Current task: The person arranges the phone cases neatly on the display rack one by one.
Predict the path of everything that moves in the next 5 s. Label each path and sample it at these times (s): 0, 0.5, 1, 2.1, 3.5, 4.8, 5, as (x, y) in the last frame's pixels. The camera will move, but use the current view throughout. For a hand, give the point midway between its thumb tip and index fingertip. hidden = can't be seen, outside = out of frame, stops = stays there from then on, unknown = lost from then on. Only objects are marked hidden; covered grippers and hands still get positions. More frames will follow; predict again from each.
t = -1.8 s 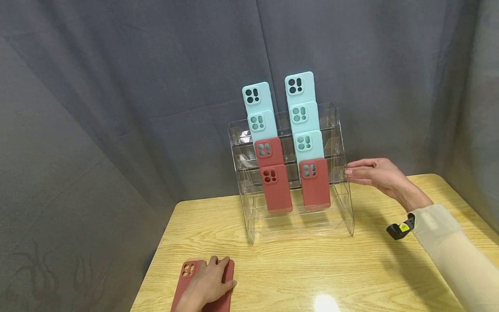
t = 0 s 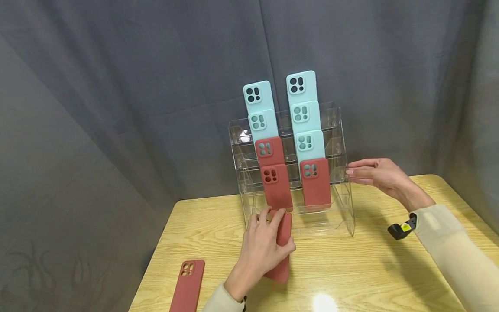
red phone case: (278, 246) (288, 221) (299, 200) (320, 206) stops
left hand: (286, 220) (294, 197) (303, 178) (321, 188) (296, 196) (214, 259) (211, 260)

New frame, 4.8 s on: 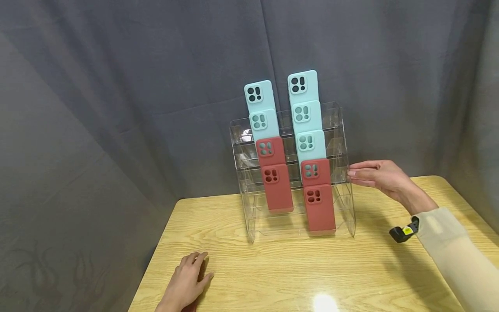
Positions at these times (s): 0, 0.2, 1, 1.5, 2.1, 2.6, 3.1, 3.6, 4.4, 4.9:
red phone case: (189, 286) (189, 286) (186, 286) (186, 287) (195, 283) (213, 273) (223, 256) (257, 243) (274, 217) (283, 209)
left hand: (215, 257) (212, 258) (204, 258) (204, 260) (211, 253) (224, 241) (229, 226) (262, 216) (280, 194) (287, 188)

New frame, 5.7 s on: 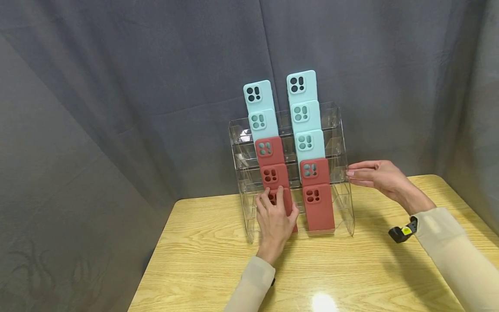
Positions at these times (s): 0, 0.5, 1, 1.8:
left hand: (286, 192) (286, 192) (286, 191) (227, 182)
right hand: (343, 171) (342, 171) (343, 171) (357, 166)

